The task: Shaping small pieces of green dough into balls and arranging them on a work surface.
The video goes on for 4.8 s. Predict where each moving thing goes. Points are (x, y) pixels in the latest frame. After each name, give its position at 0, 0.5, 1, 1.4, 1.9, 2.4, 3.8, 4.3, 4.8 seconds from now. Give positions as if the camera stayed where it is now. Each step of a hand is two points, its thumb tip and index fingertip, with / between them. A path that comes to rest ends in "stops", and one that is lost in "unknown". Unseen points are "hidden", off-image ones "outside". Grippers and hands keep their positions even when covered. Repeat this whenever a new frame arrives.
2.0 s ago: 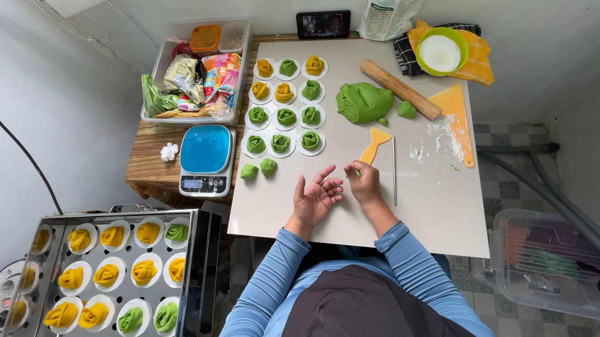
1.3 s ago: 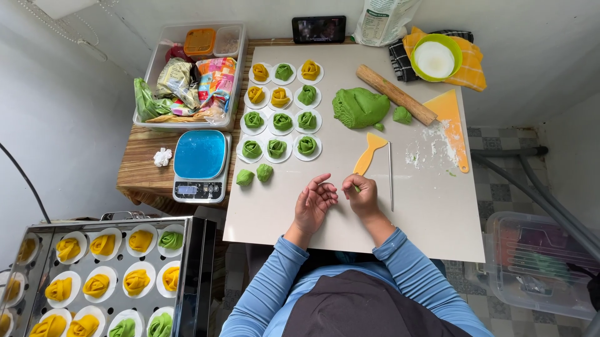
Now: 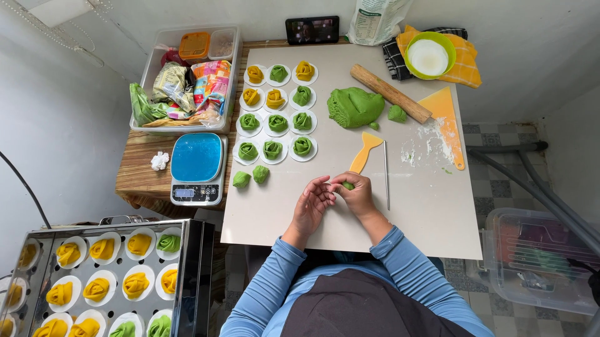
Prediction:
small green dough ball: (348, 185) (343, 177) (349, 189) (348, 185) (336, 179) (319, 185) (314, 203) (303, 189) (292, 176)
left hand: (305, 189)/(327, 176) (306, 190)/(327, 177) (306, 190)/(328, 177) (307, 191)/(329, 180) (321, 191)/(322, 180) (324, 192)/(317, 172) (303, 182)/(328, 176) (323, 183)/(328, 199) (289, 176)/(297, 168)
right hand: (328, 184)/(333, 184) (333, 178)/(341, 165) (330, 183)/(342, 192) (327, 184)/(332, 178) (333, 182)/(333, 171) (317, 191)/(318, 187) (319, 205)/(317, 196) (315, 199)/(325, 181) (320, 180)/(324, 172)

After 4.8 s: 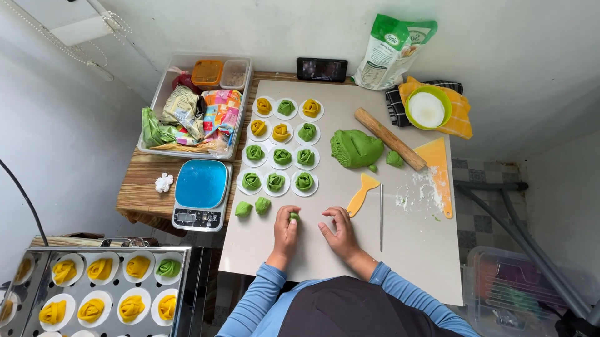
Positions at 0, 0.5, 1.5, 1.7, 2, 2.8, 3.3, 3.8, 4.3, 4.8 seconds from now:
small green dough ball: (262, 205) (262, 205) (262, 205) (262, 205) (268, 206) (266, 214) (264, 219) (257, 216) (258, 217) (263, 219)
left hand: (292, 218)/(299, 210) (292, 210)/(293, 202) (284, 211)/(279, 199) (271, 209)/(263, 195) (267, 208)/(263, 197) (275, 207)/(273, 200) (269, 214)/(266, 209) (261, 204)/(263, 210) (266, 205)/(261, 214) (276, 207)/(269, 218)
right hand: (320, 224)/(324, 216) (322, 223)/(324, 218) (321, 224)/(321, 222) (322, 223)/(321, 222) (323, 222)/(322, 222) (322, 223)/(322, 223) (322, 223)/(322, 221) (329, 216)/(333, 205) (344, 218)/(347, 208) (343, 217)/(344, 208)

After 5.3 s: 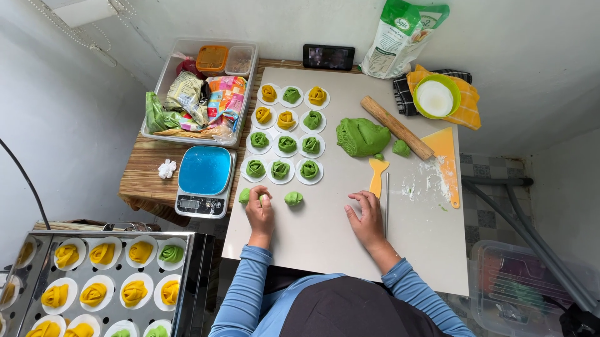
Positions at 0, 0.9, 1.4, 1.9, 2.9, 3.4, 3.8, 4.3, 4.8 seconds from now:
small green dough ball: (262, 199) (259, 201) (260, 200) (261, 198) (266, 198) (266, 196) (266, 195) (273, 198) (281, 201)
left hand: (264, 195)/(266, 190) (264, 196)/(259, 189) (264, 192)/(271, 199) (265, 186)/(268, 193) (272, 186)/(276, 197) (270, 185)/(272, 193) (268, 190)/(270, 188) (273, 188)/(271, 207) (290, 199)/(277, 192)

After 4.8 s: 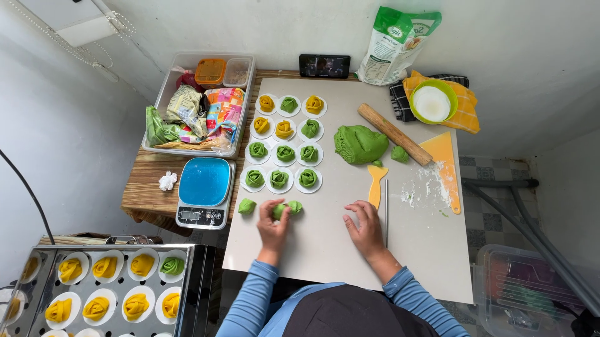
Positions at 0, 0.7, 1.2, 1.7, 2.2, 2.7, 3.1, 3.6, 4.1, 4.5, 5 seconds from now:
small green dough ball: (295, 207) (294, 207) (279, 207) stops
small green dough ball: (279, 212) (365, 222) (357, 226) (364, 223) (354, 227) (344, 230) (347, 235) (346, 231) (344, 227) (330, 225) (313, 223)
left hand: (289, 208)/(276, 201) (298, 213)/(289, 196) (286, 215)/(276, 200) (285, 214)/(273, 201) (284, 214)/(275, 203) (284, 215)/(275, 203) (284, 214)/(275, 202) (284, 215)/(276, 203) (305, 232)/(300, 218) (363, 249)/(359, 233) (317, 221)/(320, 239)
right hand: (345, 215)/(346, 207) (359, 211)/(354, 219) (348, 223)/(348, 225) (354, 217)/(357, 217) (349, 231)/(348, 254) (335, 234)/(338, 220) (334, 231)/(334, 227) (347, 241)/(348, 255) (344, 230)/(351, 209) (340, 237)/(355, 220) (354, 231)/(349, 217)

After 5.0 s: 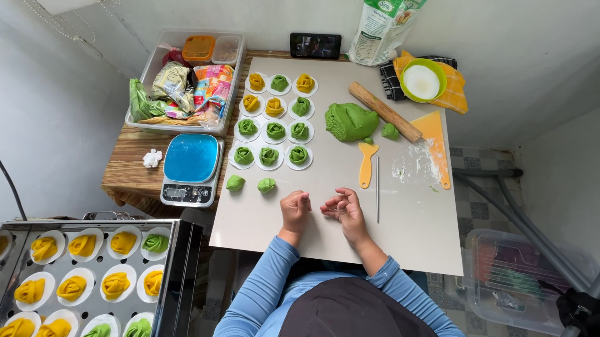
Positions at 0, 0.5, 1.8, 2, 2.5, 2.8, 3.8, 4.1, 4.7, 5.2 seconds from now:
small green dough ball: (302, 197) (286, 196) hidden hidden (280, 193) stops
small orange plastic scraper: (367, 162) (367, 162) (367, 162) (367, 162) (367, 162) (358, 166) (369, 140) (356, 127) (350, 126) (348, 137)
thin metal rod: (378, 189) (378, 189) (378, 189) (378, 189) (386, 186) (389, 186) hidden hidden hidden (385, 179)
left hand: (305, 191)/(308, 212) (290, 195)/(289, 188) (307, 199)/(306, 187) (309, 201)/(310, 195) (313, 207)/(317, 205) (313, 206)/(316, 204) (311, 205)/(314, 203) (310, 203)/(312, 201) stops
right hand: (343, 202)/(338, 191) (332, 202)/(332, 193) (327, 207)/(326, 200) (335, 205)/(340, 188) (357, 196)/(361, 184) (355, 194)/(364, 192) (376, 121)/(368, 122) (373, 106)/(359, 114) (360, 106)/(351, 116) (372, 112)/(359, 118)

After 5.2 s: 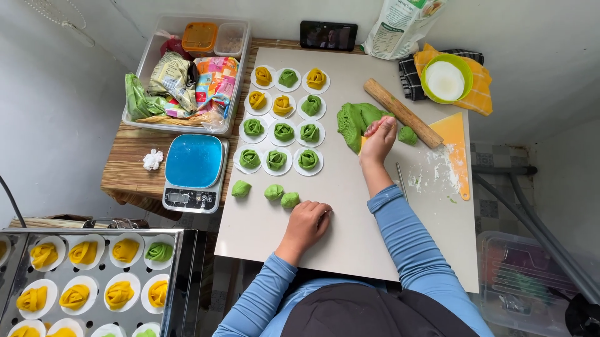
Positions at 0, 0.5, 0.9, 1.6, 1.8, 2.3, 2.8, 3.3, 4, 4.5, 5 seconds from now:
small orange plastic scraper: (365, 141) (370, 127) (351, 130) (349, 139) (352, 145) (355, 155) (359, 153) (352, 199) (369, 195) stops
green dough wedge: hidden hidden (351, 142) (348, 147) (350, 153) (354, 165) (356, 168) (336, 215) (192, 161) (189, 168) (189, 168)
left hand: (327, 213)/(328, 211) (326, 214)/(328, 212) (327, 212)/(329, 211) (328, 214)/(329, 211) (327, 215)/(329, 212) (328, 215)/(330, 212) (327, 215)/(330, 212) (337, 220)/(338, 205) (192, 163)/(189, 149) (232, 190)/(215, 166) (258, 210)/(249, 188)
right hand: (395, 120)/(380, 125) (402, 98)/(377, 116) (361, 106)/(355, 128) (360, 119)/(351, 140) (362, 127)/(353, 148) (368, 132)/(359, 152) (378, 116)/(362, 136) (381, 171)/(367, 176) (397, 168)/(383, 172) (395, 167)/(381, 172) (388, 168)/(380, 174)

